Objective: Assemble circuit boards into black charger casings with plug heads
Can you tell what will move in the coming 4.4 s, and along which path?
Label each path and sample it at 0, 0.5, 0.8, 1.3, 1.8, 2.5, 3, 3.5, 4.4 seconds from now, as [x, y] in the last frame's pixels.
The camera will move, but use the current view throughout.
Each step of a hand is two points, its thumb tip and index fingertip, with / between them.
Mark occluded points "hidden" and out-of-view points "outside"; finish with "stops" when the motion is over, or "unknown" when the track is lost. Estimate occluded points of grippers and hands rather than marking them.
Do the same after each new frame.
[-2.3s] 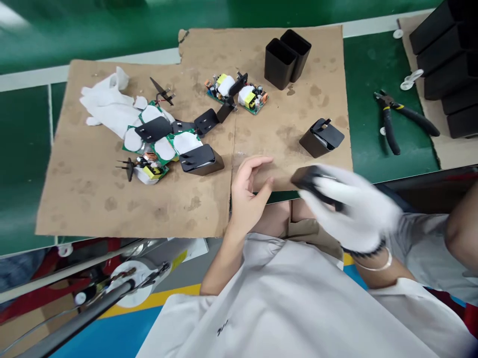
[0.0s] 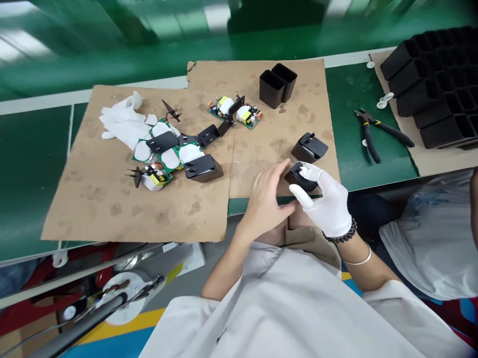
black charger casing: [299, 178] [296, 188] [297, 188] [296, 190] [295, 189] [295, 189] [293, 189] [287, 189] [285, 181]
left hand: [294, 198]/[294, 164] [301, 196]/[301, 171] [298, 198]/[302, 173] [297, 197]/[300, 174] [296, 195]/[297, 175] [299, 196]/[298, 176] [299, 198]/[295, 175] [297, 196]/[287, 175] [286, 192]/[267, 167]
right hand: [291, 183]/[296, 171] [307, 174]/[310, 156] [310, 176]/[316, 159] [315, 176]/[318, 162] [313, 184]/[319, 171] [299, 185]/[304, 178] [294, 188]/[295, 179] [287, 182]/[284, 178] [287, 182]/[285, 173]

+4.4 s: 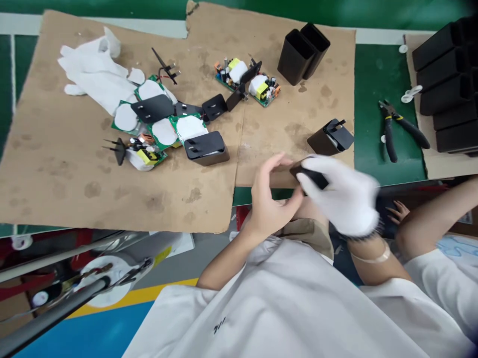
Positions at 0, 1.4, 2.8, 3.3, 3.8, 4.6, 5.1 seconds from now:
black charger casing: [306, 176] [296, 188] [299, 194] [299, 198] [270, 167] [295, 177] [286, 193]
black and yellow pliers: [396, 123] [396, 123] [396, 123] [396, 123] [396, 123] [396, 123] [398, 205]
left hand: [305, 188]/[289, 159] [301, 198]/[304, 172] [314, 210]/[303, 177] [314, 221]/[303, 178] [287, 162]/[302, 156] [300, 185]/[291, 158] [294, 199]/[287, 168]
right hand: [307, 177]/[308, 167] [316, 189]/[320, 168] [314, 212]/[319, 199] [319, 200]/[321, 181] [302, 192]/[314, 166] [375, 153]/[401, 122] [417, 230]/[377, 177]

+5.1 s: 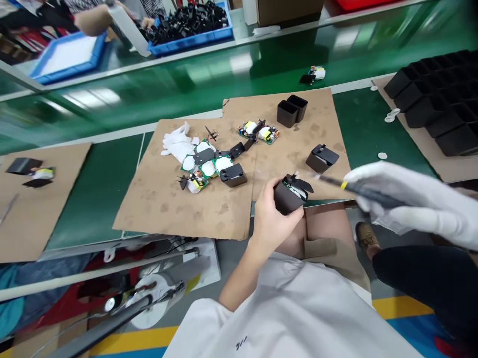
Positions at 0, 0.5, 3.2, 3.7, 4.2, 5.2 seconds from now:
black charger casing: [288, 198] [283, 200] [280, 189] [270, 184] [266, 185] [269, 193]
green circuit board with plug head: [297, 188] [292, 190] [336, 140] stops
black and yellow pliers: [358, 190] [343, 210] [380, 139] stops
green circuit board with plug head: [315, 74] [315, 74] hidden [250, 95] [257, 108] [278, 150]
left hand: [296, 203]/[285, 178] [288, 206]/[281, 179] [283, 188]/[271, 174] [284, 180]/[268, 173] [278, 180]/[263, 174] [285, 188]/[267, 178]
right hand: [381, 208]/[350, 176] [353, 228]/[331, 197] unknown

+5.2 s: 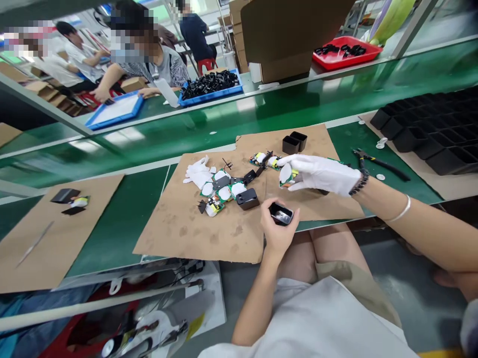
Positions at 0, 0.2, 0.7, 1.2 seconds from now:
black charger casing: [281, 213] [285, 208] [293, 217] [290, 222]
green circuit board with plug head: [287, 175] [306, 173] [320, 205] [318, 225]
left hand: [295, 208]/[279, 199] [298, 210]/[280, 191] [310, 225]/[293, 198] [300, 232]/[297, 201]
right hand: [285, 164]/[274, 166] [310, 160]/[295, 163] [323, 221]/[328, 194] [316, 245]/[321, 231]

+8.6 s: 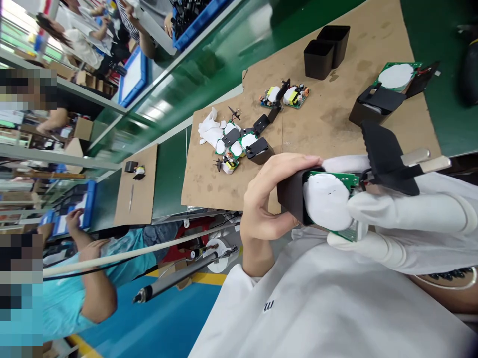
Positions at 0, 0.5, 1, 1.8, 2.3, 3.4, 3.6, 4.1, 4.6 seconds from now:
black charger casing: hidden [293, 194] [300, 178] [334, 181] [326, 140] [321, 139] [325, 139] [327, 146] [337, 120]
green circuit board with plug head: hidden hidden [315, 177] [339, 181] [341, 134] [340, 135] [342, 137] [338, 146] [353, 124]

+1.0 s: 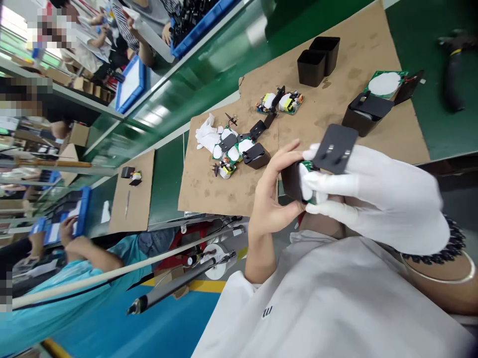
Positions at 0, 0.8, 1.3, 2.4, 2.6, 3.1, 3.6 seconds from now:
black charger casing: [294, 181] [327, 184] [318, 144] [314, 144] [317, 144] [320, 150] [328, 126]
green circuit board with plug head: [309, 180] [332, 184] [333, 138] [332, 140] [334, 141] [331, 150] [344, 130]
left hand: [320, 212]/[303, 160] [339, 217]/[337, 168] [348, 154]/[324, 134] [298, 163]/[289, 154] [300, 163]/[294, 154] [321, 152]/[327, 138] [289, 148]/[294, 141]
right hand: [309, 193]/[299, 190] [349, 175]/[325, 159] [329, 142]/[335, 116] [332, 153]/[329, 143] [334, 155]/[330, 146] [329, 164]/[322, 151] [332, 148]/[328, 134]

